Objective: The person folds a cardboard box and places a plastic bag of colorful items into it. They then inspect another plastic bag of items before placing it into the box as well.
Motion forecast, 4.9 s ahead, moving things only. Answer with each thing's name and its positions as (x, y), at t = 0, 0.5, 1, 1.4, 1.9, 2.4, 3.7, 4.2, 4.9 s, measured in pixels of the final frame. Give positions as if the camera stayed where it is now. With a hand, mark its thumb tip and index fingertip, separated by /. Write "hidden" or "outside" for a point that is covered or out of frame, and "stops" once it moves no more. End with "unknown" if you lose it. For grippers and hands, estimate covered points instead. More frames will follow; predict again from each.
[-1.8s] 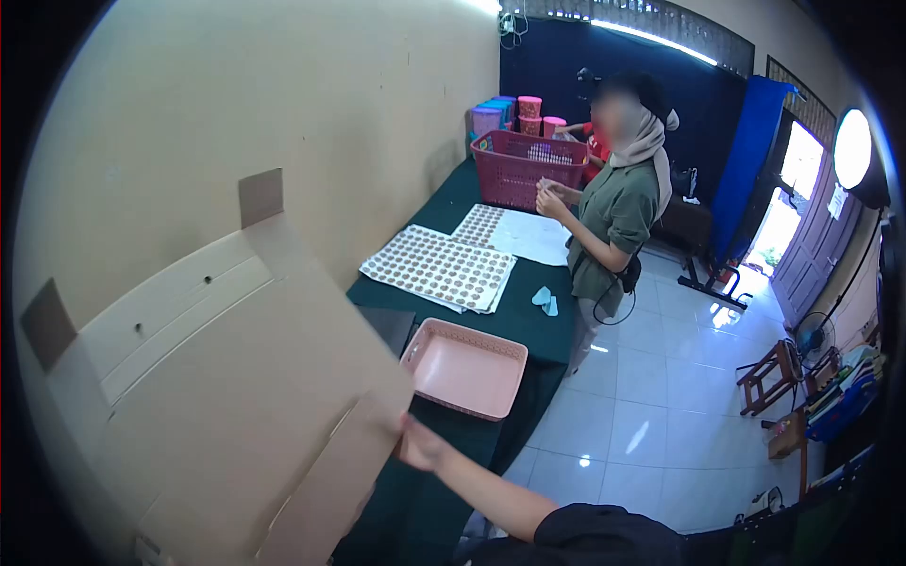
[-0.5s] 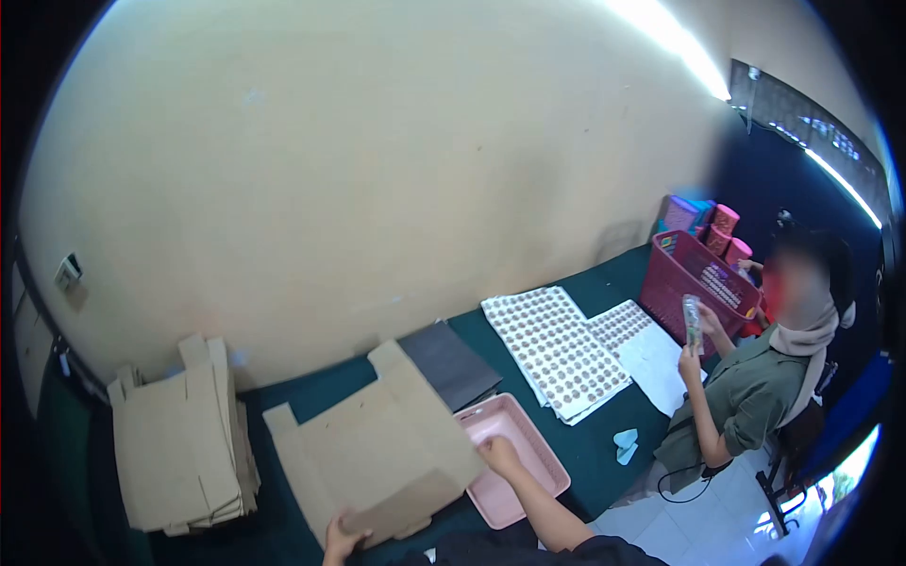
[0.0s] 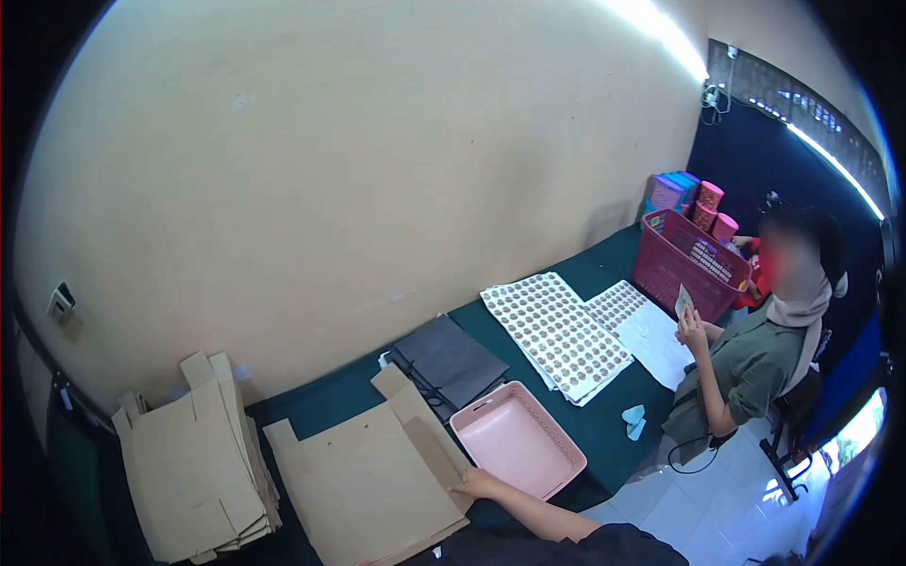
brown cardboard box: (371, 481) (372, 477) (368, 485) (342, 452) (342, 452) (344, 449) (367, 429) stops
left hand: outside/(366, 560) outside outside outside outside/(309, 551) outside/(365, 552) (292, 447)/(279, 428) (286, 456)/(267, 445) (328, 516)/(310, 497)
right hand: (451, 488)/(469, 485) (450, 467)/(459, 477) (457, 388)/(452, 394) (403, 406)/(396, 397) (452, 500)/(448, 480) (432, 521)/(428, 488) (470, 514)/(477, 518) (453, 501)/(453, 485) (456, 523)/(455, 520)

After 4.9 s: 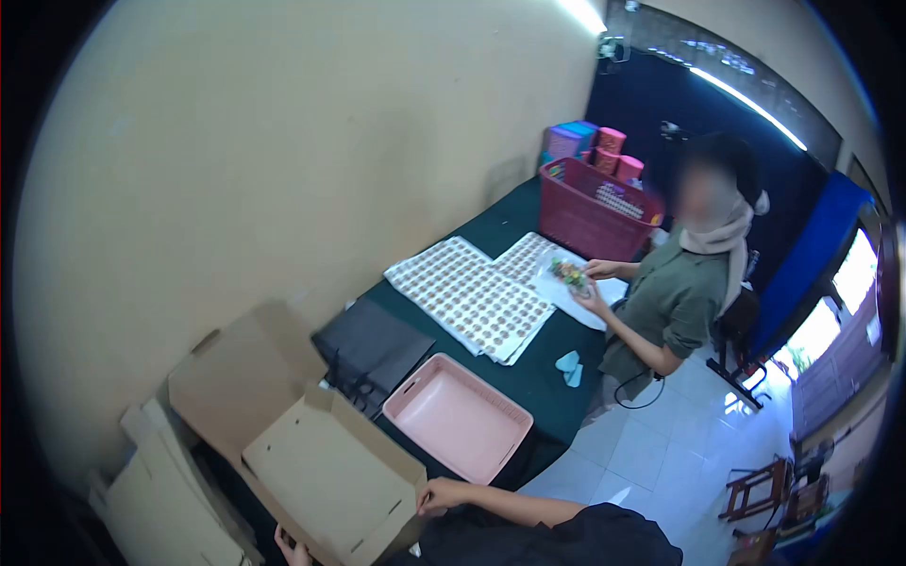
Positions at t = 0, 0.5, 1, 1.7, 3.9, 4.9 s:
left hand: (302, 538)/(279, 524) outside/(313, 557) outside (313, 556)/(317, 559) unknown
right hand: (423, 512)/(420, 509) (424, 512)/(427, 511) (423, 512)/(423, 509) (278, 509)/(271, 499) unknown

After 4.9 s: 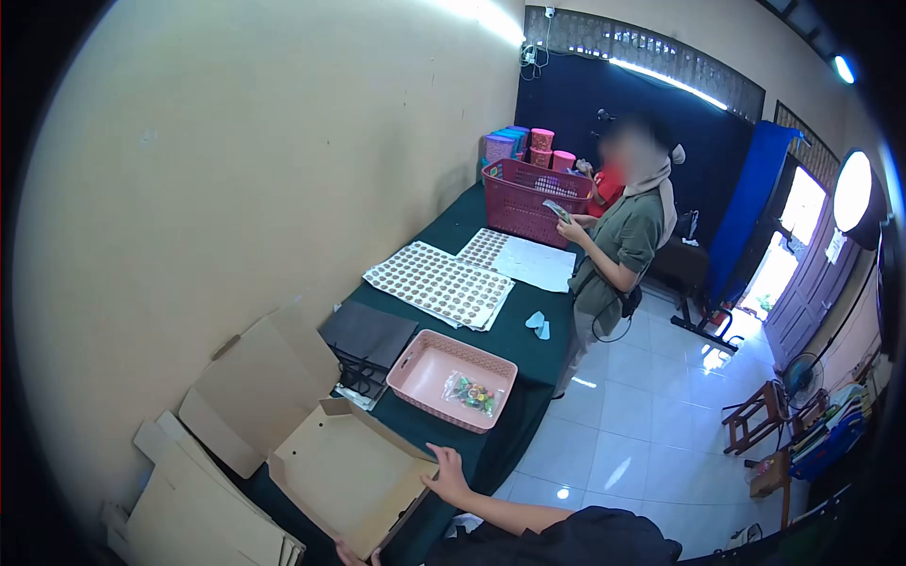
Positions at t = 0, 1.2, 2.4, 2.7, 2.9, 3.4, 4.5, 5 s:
clear plastic bag of colorful items: (473, 393) (473, 393) (465, 395) (454, 377) (435, 375) (363, 432) (346, 479) (345, 482)
left hand: (370, 550)/(347, 541) (367, 548)/(336, 538) (464, 394)/(445, 398) (457, 379)/(453, 384) (435, 378)/(431, 385) (354, 438)/(356, 440) (362, 490)/(333, 477) (348, 488)/(331, 480)
right hand: (416, 479)/(426, 456) (417, 457)/(410, 445) (468, 397)/(475, 390) (459, 376)/(460, 378) (438, 371)/(437, 377) (365, 420)/(364, 431) (342, 471)/(342, 473) (344, 469)/(341, 468)

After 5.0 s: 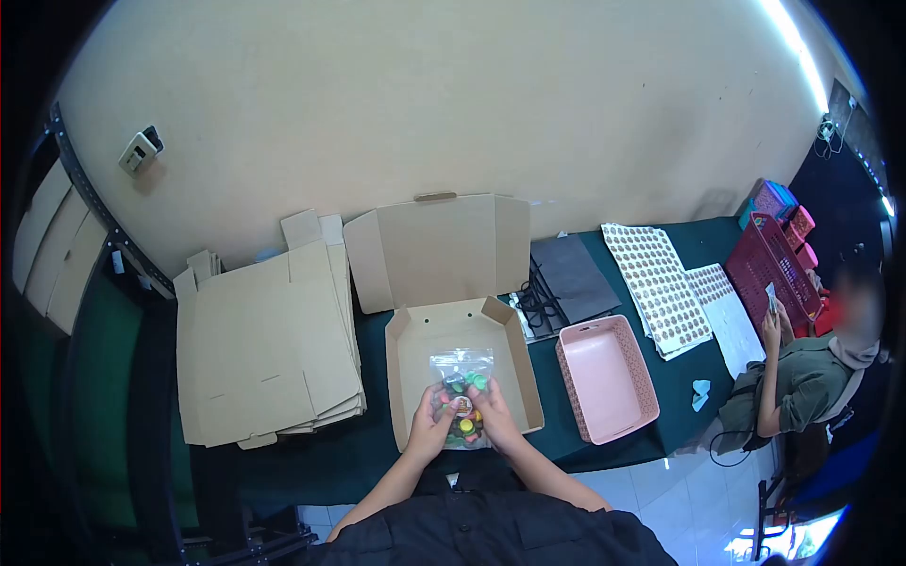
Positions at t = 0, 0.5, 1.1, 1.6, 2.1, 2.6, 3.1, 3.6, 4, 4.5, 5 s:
clear plastic bag of colorful items: (462, 399) (464, 398) (463, 402) (471, 407) (453, 441) (461, 392) (466, 420) (476, 424) (467, 429) (466, 405) (450, 427)
left hand: (459, 406)/(450, 386) (455, 402)/(451, 384) (454, 402)/(451, 386) (476, 428)/(460, 392) (446, 408)/(450, 408) (466, 414)/(458, 381) (458, 410)/(457, 405) (443, 427)/(448, 424) (426, 413)/(433, 416) (459, 407)/(459, 390) (407, 401)/(434, 397)
right hand: (474, 390)/(470, 385) (471, 396)/(471, 384) (472, 398)/(467, 388) (479, 392)/(477, 382) (481, 409)/(472, 408) (465, 405)/(461, 381) (466, 408)/(466, 394) (489, 414)/(467, 416) (486, 413)/(461, 404) (465, 398)/(471, 371) (457, 391)/(445, 394)

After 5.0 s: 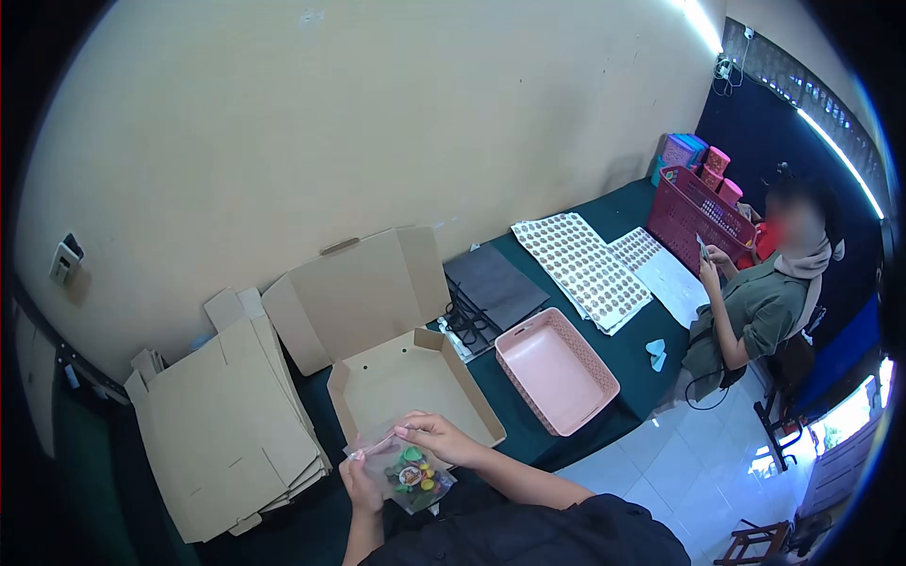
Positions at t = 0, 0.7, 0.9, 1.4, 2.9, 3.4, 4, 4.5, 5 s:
clear plastic bag of colorful items: (405, 467) (402, 450) (406, 458) (422, 439) (425, 445) (417, 447) (437, 450) (434, 469) (428, 423)
left hand: (359, 453)/(384, 442) (391, 446)/(389, 453) (391, 453)/(394, 453) (403, 459)/(404, 439) (433, 461)/(413, 440) (409, 453)/(402, 440) (442, 470)/(423, 442) (410, 452)/(412, 453) (382, 447)/(393, 432)
right hand: (400, 432)/(392, 437) (403, 439)/(399, 438) (416, 437)/(407, 440) (449, 407)/(428, 412) (427, 434)/(424, 425) (429, 442)/(420, 428) (444, 422)/(439, 417) (438, 440)/(431, 442) (439, 422)/(427, 410)

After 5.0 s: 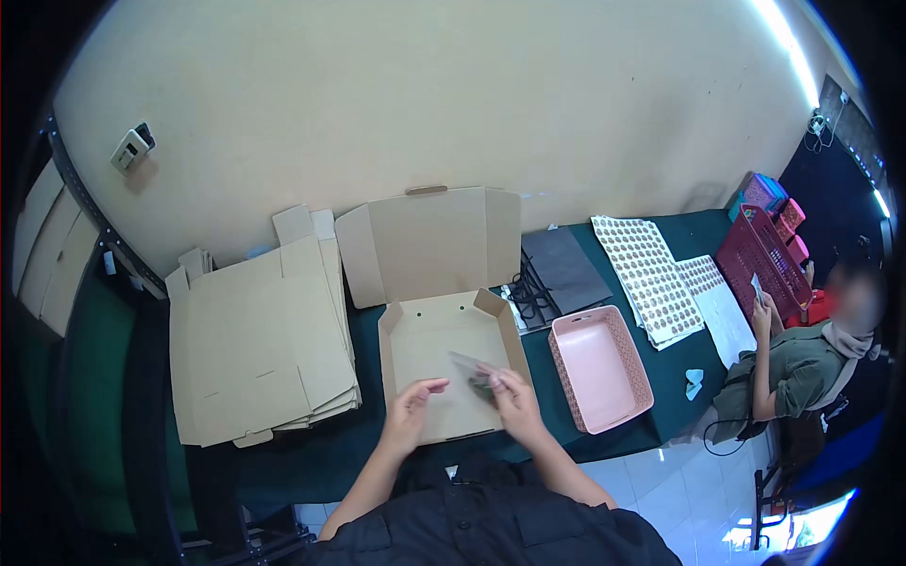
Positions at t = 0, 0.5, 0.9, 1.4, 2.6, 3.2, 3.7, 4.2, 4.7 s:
clear plastic bag of colorful items: (480, 379) (471, 399) (460, 414) (470, 397) (439, 399) (434, 392) (420, 392) (451, 398) (449, 397)
left hand: (429, 391)/(441, 380) (467, 409)/(459, 402) (434, 393)/(449, 397) (459, 413)/(463, 401) (441, 405)/(445, 412) (432, 402)/(436, 400) (426, 398)/(429, 389) (451, 401)/(453, 398) (442, 400)/(450, 397)
right hand: (492, 381)/(482, 367) (472, 380)/(485, 365) (474, 381)/(465, 389) (497, 363)/(479, 367) (460, 411)/(462, 418) (453, 416)/(450, 414) (446, 426)/(440, 400) (459, 403)/(453, 400) (463, 397)/(454, 399)

